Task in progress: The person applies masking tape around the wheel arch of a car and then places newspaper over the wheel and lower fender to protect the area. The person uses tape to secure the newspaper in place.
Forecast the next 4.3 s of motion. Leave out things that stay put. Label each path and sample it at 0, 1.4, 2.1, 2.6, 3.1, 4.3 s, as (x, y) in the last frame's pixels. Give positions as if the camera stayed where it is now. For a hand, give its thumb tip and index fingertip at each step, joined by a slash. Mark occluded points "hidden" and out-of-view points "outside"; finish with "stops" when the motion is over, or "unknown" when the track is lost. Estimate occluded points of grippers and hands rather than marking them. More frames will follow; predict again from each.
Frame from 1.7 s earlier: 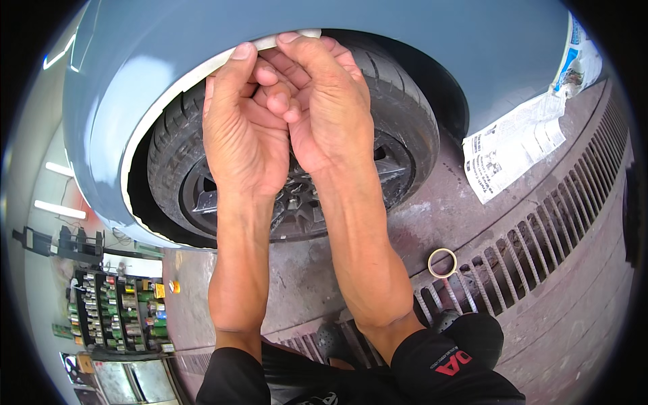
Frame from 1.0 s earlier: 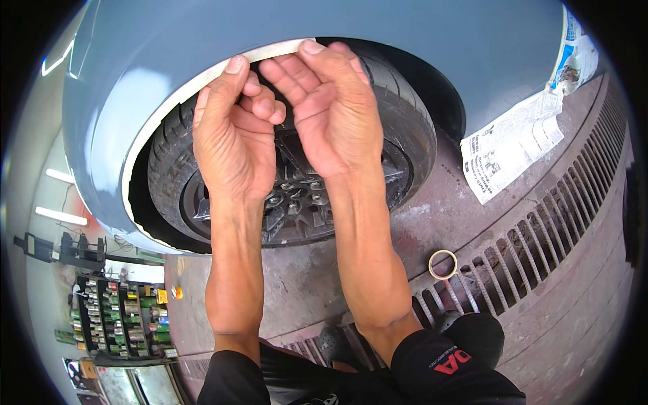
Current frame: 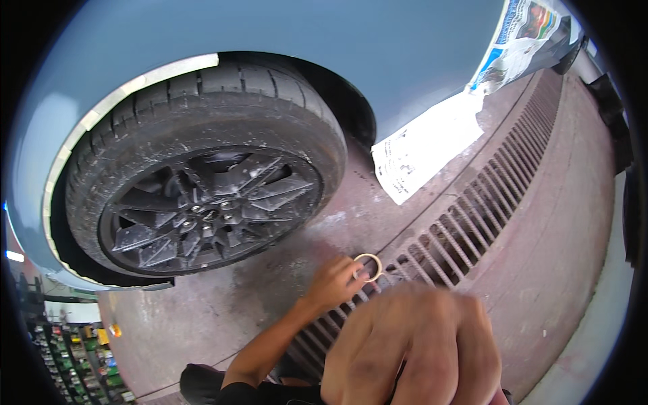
roll of masking tape: (367, 268) (348, 202) (362, 279) stops
short strip of masking tape: hidden (413, 147) (347, 147) (286, 142) (239, 100) (240, 59)
left hand: (366, 277)/(360, 266) (374, 224)/(383, 217) (328, 199)/(322, 160) (292, 155)/(289, 144) (201, 96)/(233, 110) (205, 64)/(228, 69)
right hand: (525, 395)/outside (423, 145)/(422, 139) (349, 141)/(357, 114) (342, 122)/(306, 113) (270, 107)/(250, 106) (262, 59)/(242, 63)

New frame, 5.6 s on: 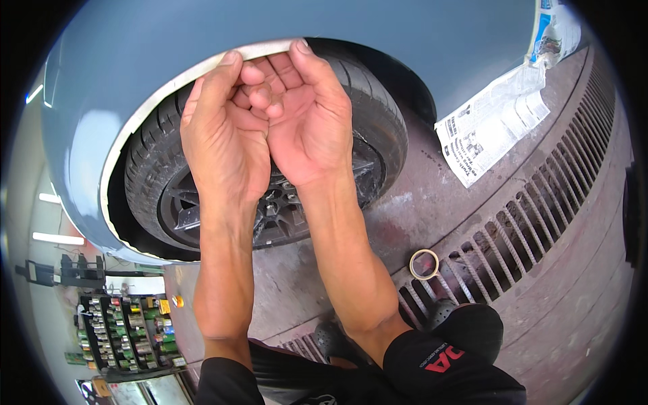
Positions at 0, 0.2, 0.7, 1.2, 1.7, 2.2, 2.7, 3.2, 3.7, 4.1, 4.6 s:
roll of masking tape: (424, 264) (424, 264) (424, 264) (424, 264) (424, 264) (424, 264) (424, 264) (424, 264) (420, 262) (411, 224) (343, 188)
left hand: (227, 56)/(242, 58) (220, 56)/(248, 55) (218, 61)/(245, 56) (233, 50)/(253, 48) (233, 55)/(254, 62) (241, 52)/(257, 47) (231, 58)/(251, 47) (231, 60)/(254, 47) (428, 272)/(425, 259) (425, 234)/(422, 226) (364, 199)/(366, 172)
right hand: (300, 42)/(274, 42) (310, 53)/(271, 45) (320, 36)/(285, 31) (312, 30)/(280, 31) (321, 50)/(286, 32) (317, 40)/(282, 29) (319, 43)/(280, 27) (324, 39)/(283, 26) (492, 117)/(477, 113) (462, 135)/(458, 132) (378, 175)/(378, 158)

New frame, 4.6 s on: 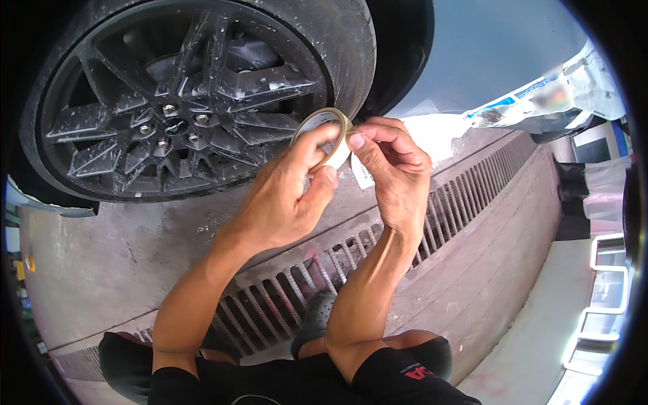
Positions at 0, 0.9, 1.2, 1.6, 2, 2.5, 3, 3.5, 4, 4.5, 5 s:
roll of masking tape: (321, 140) (306, 260) stops
short strip of masking tape: hidden (387, 107) (396, 105) (417, 39) (416, 19) outside (423, 2) (422, 5) (422, 9) stops
left hand: (329, 163)/(336, 135) (339, 156)/(339, 116) (375, 125)/(396, 107) (403, 21)/(402, 38) outside/(404, 14) outside outside/(412, 4) outside/(412, 0) outside outside outside
right hand: (349, 143)/(356, 128) (390, 103)/(399, 90) (393, 101)/(390, 80) (445, 72)/(380, 29) (418, 28)/(393, 13) (394, 3)/(386, 2) (429, 22)/(416, 10) (413, 2)/outside (409, 4)/(395, 3) (423, 10)/(409, 8) (428, 25)/(415, 16)

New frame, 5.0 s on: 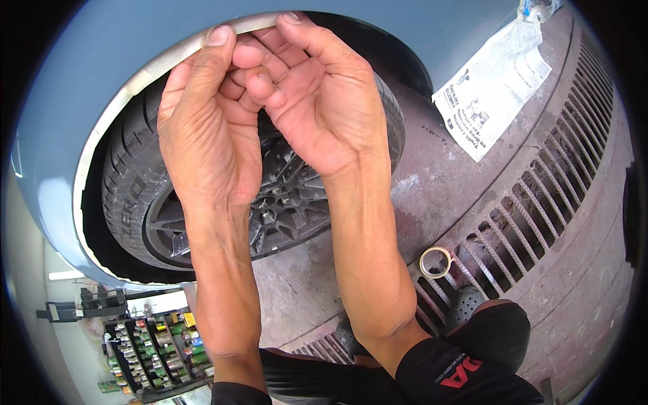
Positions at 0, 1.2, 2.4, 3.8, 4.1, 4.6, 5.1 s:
roll of masking tape: (435, 263) (435, 263) (378, 198) hidden (436, 268) stops
short strip of masking tape: hidden hidden (396, 175) (290, 82) (289, 63) (282, 46) (270, 38)
left hand: (213, 32)/(235, 34) (210, 55)/(244, 33) (391, 191)/(392, 180) (276, 80)/(292, 94) (267, 56)/(283, 90) (276, 48)/(286, 57) (259, 32)/(279, 31)
right hand: (292, 13)/(278, 19) (330, 18)/(259, 14) (400, 161)/(404, 156) (377, 50)/(305, 84) (339, 63)/(303, 71) (322, 33)/(296, 44) (334, 26)/(312, 32)

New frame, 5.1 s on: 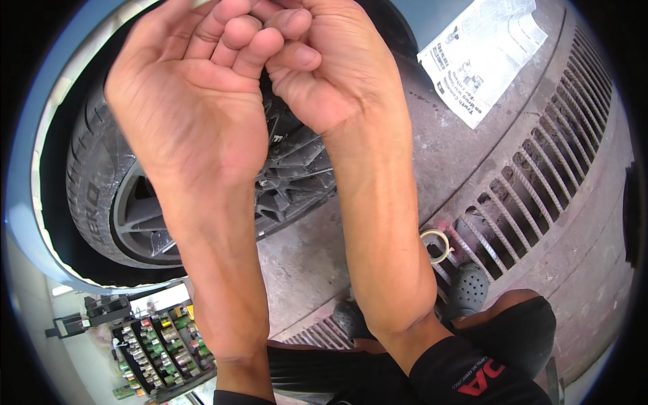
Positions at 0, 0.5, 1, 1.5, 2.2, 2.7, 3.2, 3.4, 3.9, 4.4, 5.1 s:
roll of masking tape: (433, 246) (433, 246) (433, 246) (433, 246) (433, 246) (433, 246) (433, 246) (433, 246) (433, 246) (418, 247) (366, 182)
short strip of masking tape: (200, 4) (189, 0) outside outside outside outside outside outside outside hidden hidden
left hand: outside (194, 3)/outside outside outside outside outside outside (173, 4)/outside outside (428, 247)/(422, 232) (375, 197)/(371, 193)
right hand: outside outside outside outside outside outside outside outside outside (471, 51)/(451, 42) (376, 112)/(386, 95)

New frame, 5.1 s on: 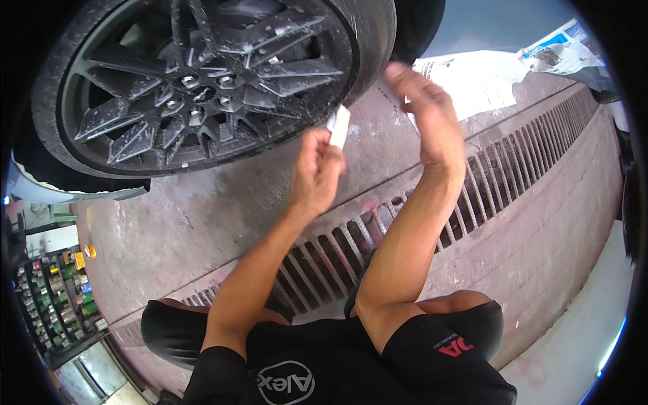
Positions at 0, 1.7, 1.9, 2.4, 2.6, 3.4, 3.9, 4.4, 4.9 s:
roll of masking tape: (337, 130) (347, 221) stops
left hand: (336, 148)/(333, 144) outside outside outside outside outside outside outside outside
right hand: (391, 72)/(391, 70) (434, 6)/(416, 1) (434, 3)/outside outside outside outside outside outside outside

